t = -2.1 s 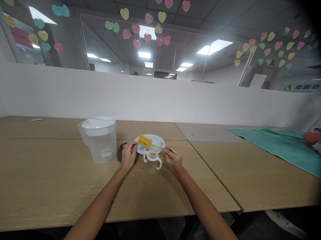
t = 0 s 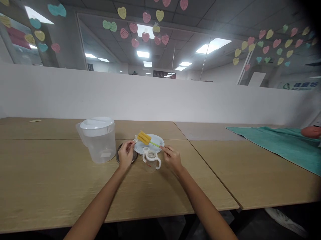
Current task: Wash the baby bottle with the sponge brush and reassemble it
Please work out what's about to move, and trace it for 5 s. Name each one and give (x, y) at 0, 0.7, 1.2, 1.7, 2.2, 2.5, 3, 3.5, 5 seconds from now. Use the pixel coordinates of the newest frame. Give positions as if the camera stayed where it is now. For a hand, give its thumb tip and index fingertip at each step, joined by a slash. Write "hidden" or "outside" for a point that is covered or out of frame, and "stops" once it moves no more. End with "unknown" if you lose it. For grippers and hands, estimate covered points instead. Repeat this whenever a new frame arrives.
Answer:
clear bottle straw with white weight: (135, 139) (131, 140) (129, 147) (130, 150) (129, 149) hidden hidden hidden hidden
white bottle collar with nipple: (146, 150) (146, 150) (146, 150) (146, 150) (146, 150) (144, 150) (141, 150) (137, 147) (130, 149)
left hand: (134, 144)/(134, 143) (130, 145)/(132, 144) (128, 151)/(129, 151) (132, 155)/(132, 154) (129, 147)/(128, 142) (144, 146)/(145, 148) (144, 149)/(140, 149) (140, 149)/(135, 141) (131, 150)/(132, 145)

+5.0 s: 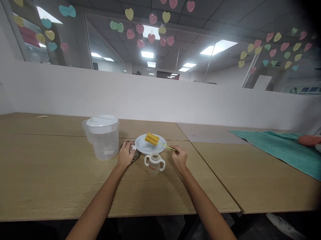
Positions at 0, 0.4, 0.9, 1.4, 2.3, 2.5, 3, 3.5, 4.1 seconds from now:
yellow sponge brush with green handle: (156, 141) (155, 143) (155, 144) (156, 144) (159, 140) (159, 139) (158, 141) (162, 134) (151, 135)
clear baby bottle with white handles: (154, 163) (154, 163) (154, 163) (154, 163) (157, 163) (157, 163) (157, 161) (140, 142) (136, 141)
white bottle collar with nipple: (133, 147) (134, 150) (135, 152) (135, 153) stops
left hand: (133, 148)/(134, 144) (134, 151)/(134, 148) (137, 152)/(136, 148) (136, 151)/(134, 147) (161, 168)/(155, 151) (161, 170)/(155, 152) (161, 169)/(157, 154) (145, 147)/(136, 136) (140, 144)/(135, 134)
right hand: (175, 151)/(169, 147) (174, 152)/(168, 148) (174, 152)/(168, 149) (174, 152)/(168, 148) (175, 150)/(170, 147) (175, 150)/(170, 147) (175, 151)/(170, 147) (177, 144)/(171, 141) (166, 135)/(166, 138)

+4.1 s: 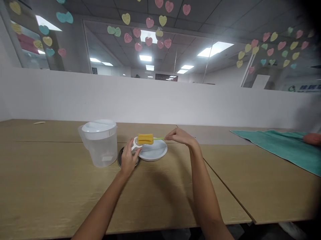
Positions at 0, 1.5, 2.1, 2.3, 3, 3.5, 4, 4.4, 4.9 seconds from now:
yellow sponge brush with green handle: (151, 139) (153, 142) (173, 141) (171, 147) (168, 156) stops
clear baby bottle with white handles: (135, 146) (136, 146) (139, 148) (145, 153) (155, 163) stops
clear bottle straw with white weight: (127, 156) (127, 156) (127, 156) (127, 156) (127, 156) (127, 156) (127, 154) (127, 152) (127, 143)
left hand: (140, 148)/(134, 138) (137, 150)/(141, 143) (142, 153)/(135, 143) (148, 159)/(138, 148) (158, 169)/(153, 152) (147, 159)/(145, 149) (134, 155)/(132, 156) (132, 151)/(130, 157) (134, 148)/(132, 140)
right hand: (167, 138)/(167, 141) (165, 142)/(174, 148) (177, 141)/(179, 143) (172, 151)/(173, 151) (167, 154)/(170, 154) (165, 149)/(167, 149) (160, 154)/(159, 151) (159, 152)/(152, 153) (159, 146)/(156, 145)

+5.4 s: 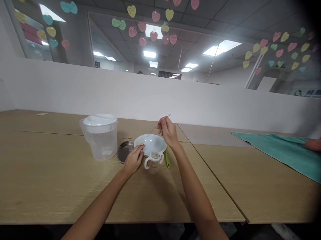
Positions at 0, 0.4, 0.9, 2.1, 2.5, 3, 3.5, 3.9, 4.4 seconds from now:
thin wire straw brush: (156, 127) (145, 137) (145, 137) (143, 138) (145, 137) (145, 142) hidden hidden hidden
left hand: (143, 152)/(146, 146) (143, 153)/(147, 147) (143, 154)/(147, 147) (143, 154)/(149, 147) (144, 153)/(146, 144) (148, 156)/(149, 148) (147, 153)/(149, 151) (147, 152)/(148, 154) (144, 150)/(146, 155)
right hand: (163, 120)/(159, 124) (146, 129)/(145, 133) (145, 129)/(145, 133) (141, 133)/(141, 136) (143, 133)/(143, 135) (144, 138)/(145, 142) (142, 143)/(146, 149) (139, 142)/(144, 149) (142, 147)/(146, 150)

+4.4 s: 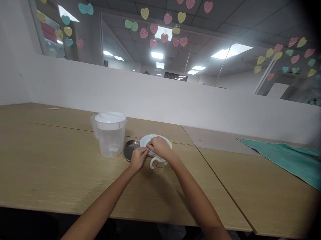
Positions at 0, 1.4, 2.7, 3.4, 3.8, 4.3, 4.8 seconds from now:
clear bottle straw with white weight: (148, 150) (152, 152) (150, 148) (161, 149) (160, 144) (163, 144) (160, 156)
thin wire straw brush: hidden (172, 129) hidden (152, 148) stops
left hand: (150, 149)/(151, 154) (152, 152)/(153, 155) (151, 151)/(153, 152) (132, 145)/(136, 143) (132, 146)/(137, 145) (136, 147)/(139, 146) (140, 151)/(141, 150)
right hand: (149, 146)/(151, 149) (181, 121)/(183, 131) (151, 151)/(148, 149) (161, 151)/(158, 150) (160, 139)/(155, 137) (158, 140)/(154, 136) (161, 153)/(160, 151)

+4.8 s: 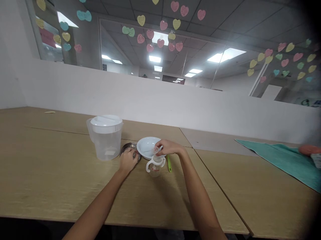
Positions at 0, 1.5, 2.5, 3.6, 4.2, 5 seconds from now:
clear bottle straw with white weight: (156, 159) (155, 165) (155, 165) (155, 165) (155, 165) hidden
white bottle collar with nipple: (136, 156) (143, 153) (146, 147) (143, 147) (146, 147) (157, 155)
left hand: (137, 154)/(138, 153) (139, 149)/(140, 149) (144, 152)/(143, 147) (144, 152)/(141, 150) (142, 151)/(141, 146) (157, 167)/(154, 151)
right hand: (157, 156)/(157, 153) (141, 156)/(143, 150) (145, 151)/(147, 144) (146, 147)/(140, 143) (144, 150)/(144, 144) (158, 158)/(155, 152)

